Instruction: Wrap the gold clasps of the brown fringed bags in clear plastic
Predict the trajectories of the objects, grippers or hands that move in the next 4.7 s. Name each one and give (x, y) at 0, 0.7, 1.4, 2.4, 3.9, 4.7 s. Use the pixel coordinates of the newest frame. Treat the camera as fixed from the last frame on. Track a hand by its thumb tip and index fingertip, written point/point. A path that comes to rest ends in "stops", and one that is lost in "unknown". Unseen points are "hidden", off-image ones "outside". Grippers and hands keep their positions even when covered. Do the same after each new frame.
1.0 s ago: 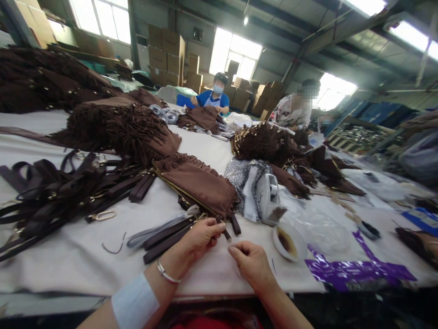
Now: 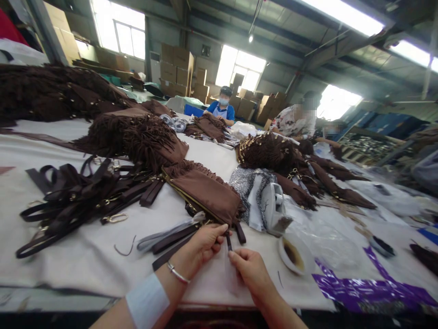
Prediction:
small clear plastic wrap: (231, 265) (227, 247) (225, 244) (225, 233) stops
left hand: (229, 224)/(228, 232) (228, 226)/(226, 233) (224, 228)/(225, 235) (217, 230)/(221, 232) (227, 238)/(224, 240) (226, 234)/(225, 234)
right hand: (229, 252)/(234, 264) (228, 240)/(226, 242) (226, 236)/(225, 240) (222, 240)/(220, 244) (229, 245)/(226, 248) (227, 230)/(226, 234)

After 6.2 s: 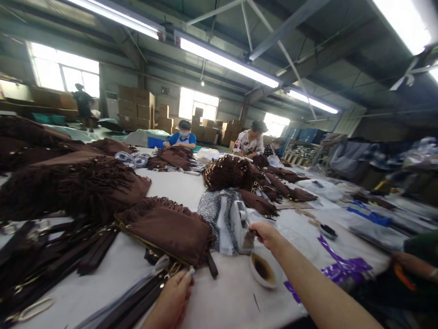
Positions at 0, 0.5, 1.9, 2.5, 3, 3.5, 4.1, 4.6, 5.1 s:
brown fringed bag with wrist strap: (171, 230) (169, 233) (168, 235) (168, 235) (168, 234) (167, 234) (172, 237) (184, 223) (195, 211)
small clear plastic wrap: (191, 271) (192, 272) (188, 280) (185, 282) (185, 277) (184, 278) (181, 301) (187, 244) (202, 236)
left hand: (193, 270)/(193, 285) (195, 269)/(193, 284) (187, 286)/(188, 294) (183, 281)/(184, 289) (182, 279)/(184, 289) (186, 278)/(183, 293) (181, 253)/(183, 255) (185, 220)/(185, 217) (194, 209)/(193, 205)
right hand: (249, 226)/(251, 230) (253, 242)/(253, 246) (188, 280)/(193, 287) (191, 278)/(187, 282) (195, 274)/(193, 281) (181, 273)/(179, 277) (198, 298)/(193, 294) (221, 299)/(215, 292) (220, 282)/(217, 265)

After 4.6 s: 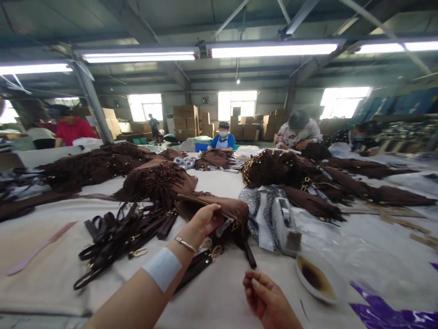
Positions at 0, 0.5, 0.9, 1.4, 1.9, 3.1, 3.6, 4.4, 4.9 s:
brown fringed bag with wrist strap: (220, 210) (226, 199) (235, 196) (213, 212) (213, 210) (208, 214) (206, 214) (209, 214) (210, 214)
small clear plastic wrap: (223, 228) (234, 221) (226, 230) (219, 238) stops
long clear plastic sleeve: hidden hidden hidden hidden (264, 231) (240, 279) (233, 294) (237, 307) (249, 314)
left hand: (221, 208)/(221, 206) (225, 197)/(224, 193) (226, 193)/(228, 187) (236, 248)/(237, 260) (232, 250)/(232, 253) (227, 252)/(231, 260) (223, 240)/(224, 240) (227, 248)/(229, 248) (233, 256)/(233, 261)
right hand: (254, 281)/(250, 275) (253, 266)/(252, 252) (242, 265)/(238, 258) (231, 273)/(230, 287) (275, 248)/(267, 243) (240, 250)/(246, 261) (236, 268)/(244, 279) (234, 269)/(243, 283) (233, 265)/(233, 270)

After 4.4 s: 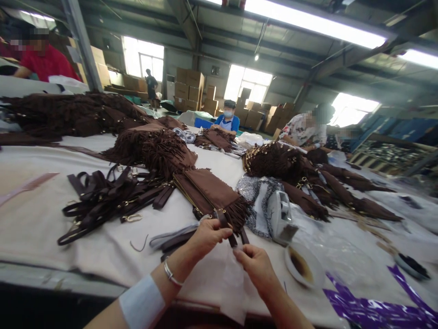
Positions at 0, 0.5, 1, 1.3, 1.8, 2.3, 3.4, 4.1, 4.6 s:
long clear plastic sleeve: (234, 285) (247, 293) (249, 283) (243, 275) (241, 273) hidden (231, 264) (226, 264) (218, 248)
left hand: (232, 232)/(232, 232) (237, 240)/(234, 244) (237, 225)/(235, 230) (226, 216)/(231, 224) (226, 220)/(227, 227) (220, 216)/(222, 222) (216, 229)/(219, 232) (209, 227)/(211, 232) (217, 227)/(219, 236)
right hand: (235, 251)/(241, 265) (236, 248)/(233, 252) (235, 239)/(234, 247) (232, 237)/(231, 245) (233, 235)/(231, 247) unknown

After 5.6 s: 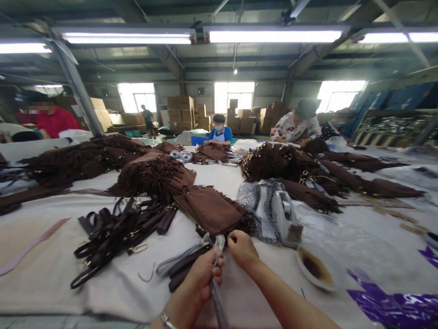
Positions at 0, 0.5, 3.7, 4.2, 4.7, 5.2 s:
long clear plastic sleeve: (216, 279) (218, 275) (231, 247) (229, 246) stops
left hand: (219, 248)/(221, 256) (224, 250)/(225, 258) (234, 251)/(235, 265) (232, 252)/(233, 266) (230, 255)/(231, 269) (230, 256)/(231, 269)
right hand: (232, 240)/(229, 243) (223, 237)/(222, 240) unknown

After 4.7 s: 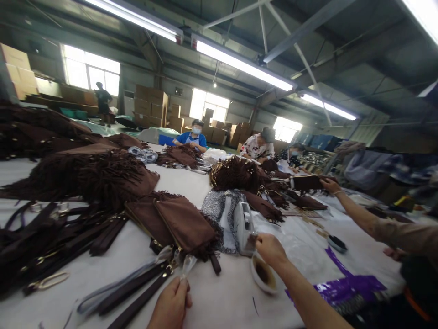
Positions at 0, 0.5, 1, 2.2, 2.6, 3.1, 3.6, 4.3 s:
brown fringed bag with wrist strap: (187, 227) (184, 226) (185, 226) (179, 230) (182, 229) (183, 231) (183, 236) (183, 237)
long clear plastic sleeve: (187, 268) (186, 269) (185, 270) (178, 282) (178, 293) outside outside outside
left hand: (188, 276)/(187, 293) (189, 277)/(188, 292) (185, 283)/(187, 300) (174, 295)/(181, 299) (176, 294)/(177, 311) (181, 294)/(181, 307) (184, 289)/(185, 309) (194, 305)/(195, 310)
right hand: (258, 245)/(256, 248) (256, 242)/(254, 249) (246, 259)/(250, 273) (182, 290)/(183, 302) (186, 294)/(181, 302) (185, 301)/(182, 303) (181, 298)/(186, 311) (197, 296)/(197, 301)

